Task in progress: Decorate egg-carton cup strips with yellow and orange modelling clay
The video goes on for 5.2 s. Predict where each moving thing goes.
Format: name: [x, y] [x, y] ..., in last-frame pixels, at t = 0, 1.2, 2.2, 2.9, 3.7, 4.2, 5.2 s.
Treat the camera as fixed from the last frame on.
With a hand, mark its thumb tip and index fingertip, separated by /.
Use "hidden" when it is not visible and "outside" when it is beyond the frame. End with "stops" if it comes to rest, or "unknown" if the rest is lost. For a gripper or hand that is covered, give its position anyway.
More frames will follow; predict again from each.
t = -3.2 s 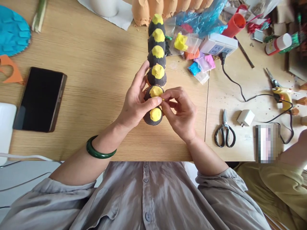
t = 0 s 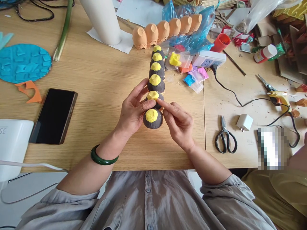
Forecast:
black and yellow clay-covered egg-carton strip: [155, 82] [164, 87] [162, 86] [164, 76] [163, 74] [163, 80] [142, 87]
left hand: [157, 99]/[153, 78] [160, 106]/[160, 85] [159, 109]/[160, 83] [160, 112]/[159, 80] [154, 103]/[155, 75] [162, 116]/[160, 80] [145, 100]/[138, 86]
right hand: [164, 111]/[152, 101] [163, 102]/[166, 113] [160, 104]/[166, 113] [163, 104]/[168, 112] [166, 107]/[166, 111] [160, 109]/[167, 114] [167, 99]/[165, 98]

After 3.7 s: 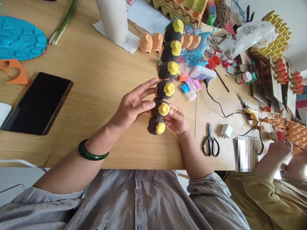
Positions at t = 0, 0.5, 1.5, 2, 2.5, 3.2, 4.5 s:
black and yellow clay-covered egg-carton strip: [168, 80] [167, 85] [143, 86] [140, 86] [126, 90] [125, 86] [121, 77]
left hand: [158, 104]/[159, 79] [162, 117]/[162, 84] [144, 100]/[138, 86] [141, 98]/[134, 84] [124, 102]/[116, 86] [123, 102]/[113, 86] [123, 101]/[119, 81]
right hand: [167, 109]/[164, 113] [162, 109]/[165, 116] [166, 102]/[164, 101] [166, 103]/[165, 100] [168, 99]/[165, 102] [169, 98]/[168, 101] unknown

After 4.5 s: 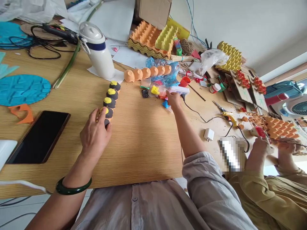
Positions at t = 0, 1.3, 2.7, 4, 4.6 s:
small bag of yellow clay: [156, 91] [153, 113] [146, 115] [146, 126] [148, 128]
left hand: [113, 122]/[109, 106] [149, 116]/[152, 121] [148, 119]/[148, 123] [148, 126]/[148, 111] [150, 129]/[149, 112]

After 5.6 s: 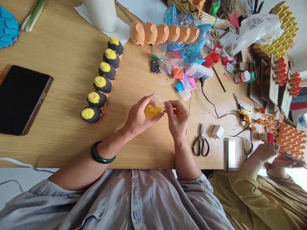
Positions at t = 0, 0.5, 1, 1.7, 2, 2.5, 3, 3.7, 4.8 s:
black and yellow clay-covered egg-carton strip: [104, 80] [104, 80] [104, 80] [104, 80] [104, 80] [106, 79] [97, 75] stops
small bag of yellow clay: [153, 109] [150, 118] [152, 121] [149, 123] [151, 114] [169, 63] [163, 64] stops
left hand: [162, 111]/[157, 100] [159, 103]/[152, 110] unknown
right hand: [164, 102]/[163, 106] [152, 106]/[157, 111] [152, 108]/[157, 113] [154, 109]/[156, 116] [158, 102]/[161, 108] [175, 68]/[178, 71] [175, 84]/[175, 78] [169, 80]/[165, 73] [155, 86]/[150, 79]

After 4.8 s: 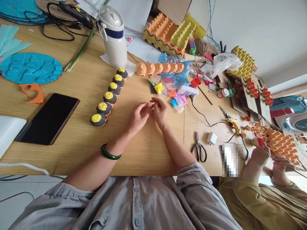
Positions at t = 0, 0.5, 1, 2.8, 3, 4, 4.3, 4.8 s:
black and yellow clay-covered egg-carton strip: [111, 96] [111, 96] [111, 96] [103, 95] stops
small bag of orange clay: [172, 93] [171, 93] [165, 99] hidden [158, 112] [155, 116] [151, 117] [169, 98]
left hand: [147, 113]/[148, 103] [147, 112]/[148, 105] [150, 110]/[149, 105] [105, 105]/[96, 88] [137, 107]/[133, 92] [158, 113]/[154, 114] [153, 110]/[151, 115] [153, 108]/[151, 108]
right hand: [154, 103]/[150, 98] [170, 93]/[175, 89] [164, 96]/[165, 99] unknown

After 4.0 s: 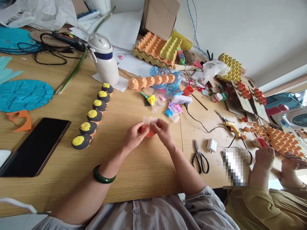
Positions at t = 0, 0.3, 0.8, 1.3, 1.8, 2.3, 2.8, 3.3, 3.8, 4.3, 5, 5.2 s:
small bag of orange clay: [150, 130] [145, 131] [163, 109] [163, 110] [163, 110] [163, 110] [163, 110] [163, 110] [163, 108] [170, 112] [154, 121] [161, 124]
plain orange egg-carton strip: [153, 80] [153, 80] [153, 80] [152, 81] [154, 76] [159, 83] [145, 145] [133, 147] [133, 147] [132, 148] [134, 152] [134, 152]
left hand: [152, 126]/[149, 127] [147, 124]/[146, 128] [146, 121]/[145, 121] [146, 125]/[146, 122] [146, 126]/[147, 124] [141, 120]/[141, 119] [135, 113]/[132, 105] [143, 121]/[141, 110] [143, 126]/[141, 111] [143, 124]/[140, 110] [147, 122]/[146, 124] [153, 130]/[155, 128]
right hand: [148, 122]/[152, 124] [144, 124]/[152, 129] [166, 104]/[167, 109] [154, 87]/[151, 78] [151, 78]/[149, 72] [155, 84]/[159, 82] [142, 132]/[152, 114] [134, 133]/[142, 122] [165, 112]/[165, 104] [168, 114]/[166, 109] [161, 130]/[156, 122] [156, 133]/[155, 128]

